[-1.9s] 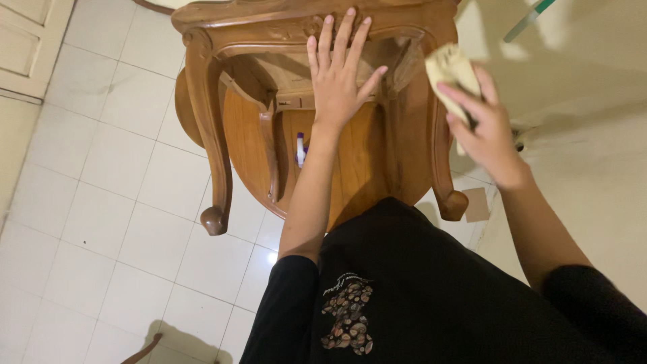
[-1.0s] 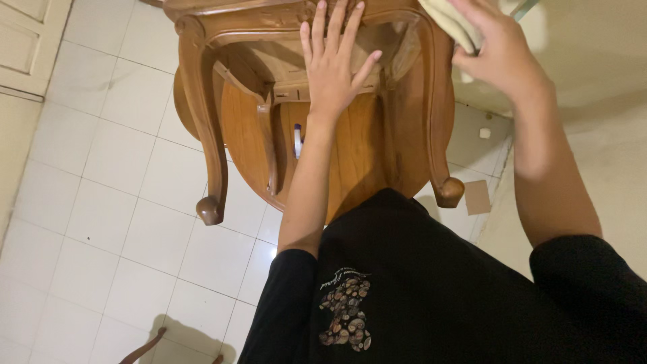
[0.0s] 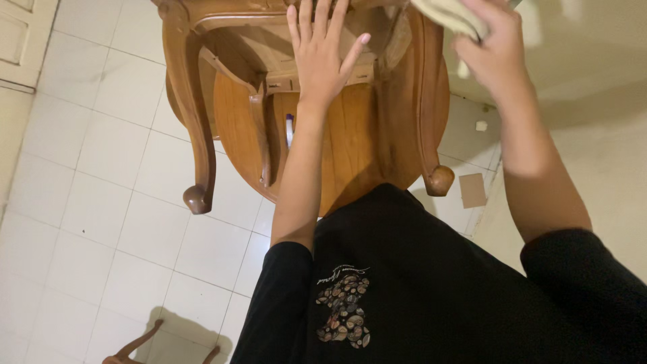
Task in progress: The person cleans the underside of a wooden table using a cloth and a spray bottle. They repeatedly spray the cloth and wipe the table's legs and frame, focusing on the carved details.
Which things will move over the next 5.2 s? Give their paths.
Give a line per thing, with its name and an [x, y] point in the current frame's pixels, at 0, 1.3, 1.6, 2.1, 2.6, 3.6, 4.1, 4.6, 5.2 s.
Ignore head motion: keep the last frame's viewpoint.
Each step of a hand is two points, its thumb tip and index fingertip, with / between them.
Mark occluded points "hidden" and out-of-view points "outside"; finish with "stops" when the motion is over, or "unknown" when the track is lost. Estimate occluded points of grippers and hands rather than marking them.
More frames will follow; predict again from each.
folded pale yellow cloth: [449, 14] [443, 2] [437, 52] [436, 129] [431, 28] outside [443, 44] [447, 118] [449, 57]
right hand: [463, 39]/outside [439, 17]/outside [445, 72]/[436, 48] [454, 139]/[445, 126] [432, 46]/[423, 10] outside [447, 64]/[441, 32] [457, 130]/[451, 109] [446, 74]/[457, 38]

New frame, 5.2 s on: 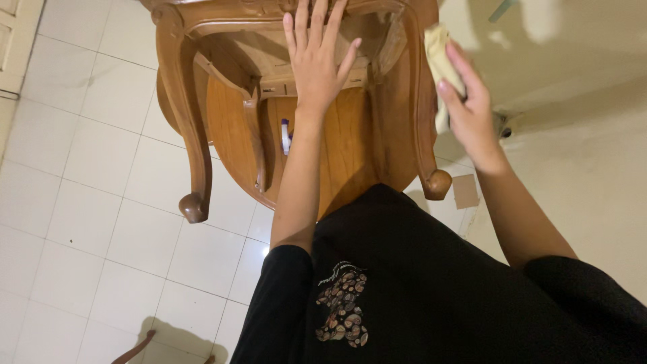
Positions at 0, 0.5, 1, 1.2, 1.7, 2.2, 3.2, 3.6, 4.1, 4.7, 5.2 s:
folded pale yellow cloth: [443, 67] [449, 135] [430, 61] [427, 107] [447, 94] [434, 75] [439, 76] [452, 170] [444, 59] [447, 155] [448, 89]
left hand: [356, 36]/outside [358, 36]/outside [354, 36]/outside [356, 37]/outside [356, 36]/outside [356, 36]/outside [354, 36]/outside [359, 35]/outside [397, 80]/[369, 22] [433, 199]/[418, 93] [429, 197]/[411, 102]
right hand: [440, 84]/[450, 48] [454, 150]/[460, 124] [429, 76]/[429, 45] [434, 128]/[428, 107] [472, 105]/[468, 72] [426, 91]/[436, 52] [441, 94]/[453, 68] [460, 175]/[447, 158] [445, 70]/[454, 28] [447, 166]/[442, 147] [454, 113]/[449, 69]

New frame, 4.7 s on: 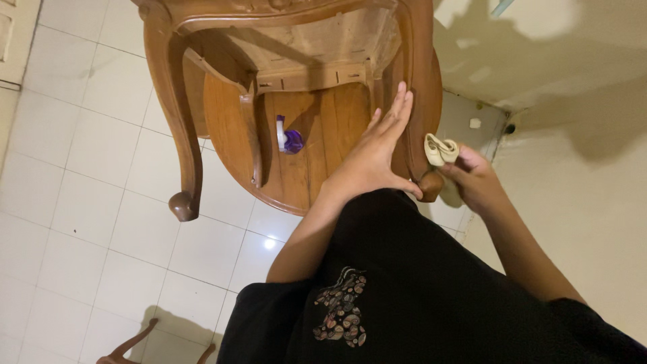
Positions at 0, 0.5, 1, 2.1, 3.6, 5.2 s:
folded pale yellow cloth: [443, 154] [442, 86] [444, 159] [434, 133] [394, 146] hidden
left hand: [424, 199]/[409, 91] [421, 197]/[403, 100] [423, 200]/[403, 100] [399, 200]/[382, 123] [377, 154]/[363, 81] [390, 86]/[373, 32]
right hand: [442, 165]/[438, 145] [447, 112]/[443, 66] [456, 159]/[437, 141] [430, 163]/[430, 99] [409, 168]/[389, 143] outside

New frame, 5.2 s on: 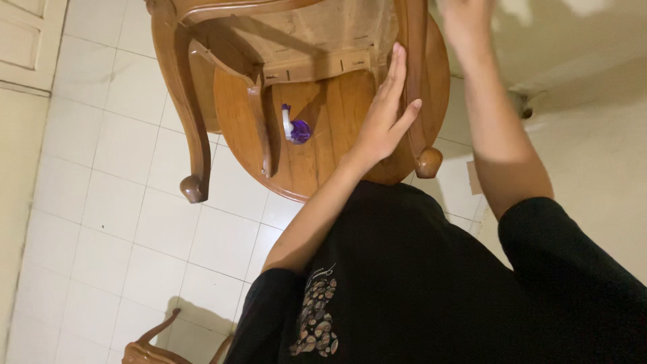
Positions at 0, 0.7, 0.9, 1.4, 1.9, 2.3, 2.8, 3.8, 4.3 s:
folded pale yellow cloth: hidden [443, 113] [444, 109] [446, 3] [444, 122] [450, 23] [441, 105] [440, 130] [455, 34]
left hand: [419, 100]/[401, 47] [432, 129]/[417, 54] [422, 164]/[411, 60] [418, 161]/[412, 62] [421, 159]/[411, 58] [420, 161]/[413, 66] [423, 163]/[411, 65] [421, 164]/[410, 69] [423, 166]/[413, 71]
right hand: outside [449, 133]/[453, 113] [452, 119]/[448, 103] [453, 31]/outside [452, 132]/[449, 114] [453, 37]/outside [449, 122]/[447, 94] [455, 142]/[445, 121] [449, 24]/outside

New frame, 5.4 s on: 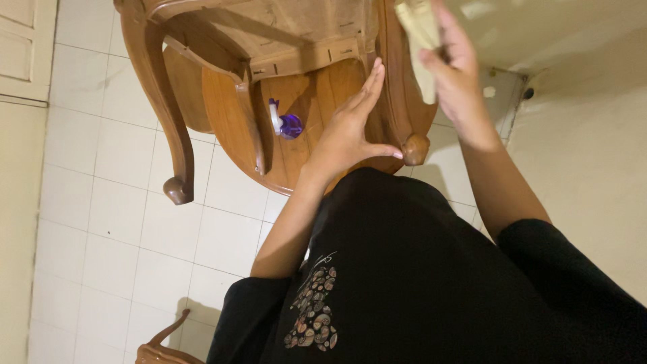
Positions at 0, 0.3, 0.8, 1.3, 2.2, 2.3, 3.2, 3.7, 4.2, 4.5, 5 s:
folded pale yellow cloth: [422, 38] [413, 97] [429, 19] [424, 9] outside outside [426, 47] [400, 41] [419, 44] [418, 6] [413, 82]
left hand: [401, 161]/[381, 64] [400, 161]/[379, 63] [365, 58]/[349, 27] [385, 57]/[369, 14] [386, 59]/[373, 16] [387, 59]/[374, 16] [388, 61]/[382, 31] [383, 64]/[383, 43] [392, 104]/[377, 52] stops
right hand: [424, 52]/[438, 2] [425, 120]/[419, 84] [436, 35]/outside outside outside unknown

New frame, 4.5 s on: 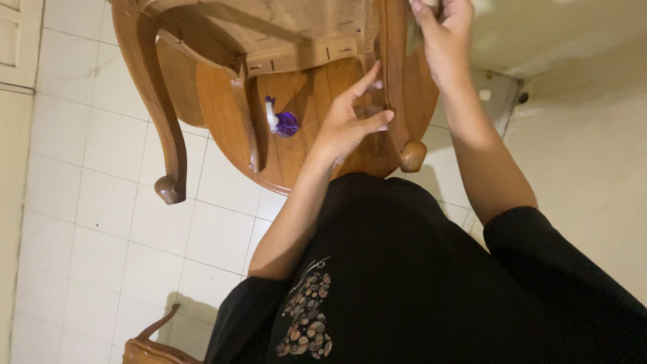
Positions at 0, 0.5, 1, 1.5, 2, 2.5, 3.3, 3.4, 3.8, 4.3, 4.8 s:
folded pale yellow cloth: [420, 18] [412, 94] [432, 54] [408, 121] [442, 14] [404, 4] [416, 34] [418, 38] [424, 54] [458, 96] [364, 95]
purple spray bottle with white nozzle: [282, 121] [282, 121] [282, 121] [282, 121] [282, 121] [282, 121] [282, 121] [282, 121] [282, 121] [294, 129] [257, 153]
left hand: [392, 117]/[379, 64] [392, 117]/[380, 66] [390, 117]/[378, 66] [377, 107]/[379, 70] [387, 107]/[378, 71] [395, 107]/[385, 68] [355, 130]/[341, 96] [331, 129]/[298, 95] [319, 134]/[274, 104] [310, 123]/[300, 114] [296, 136]/[290, 100]
right hand: [416, 6]/outside [417, 112]/[417, 86] [431, 72]/[435, 35] [420, 123]/[404, 112] [442, 38]/[442, 7] [429, 19]/[416, 2] unknown

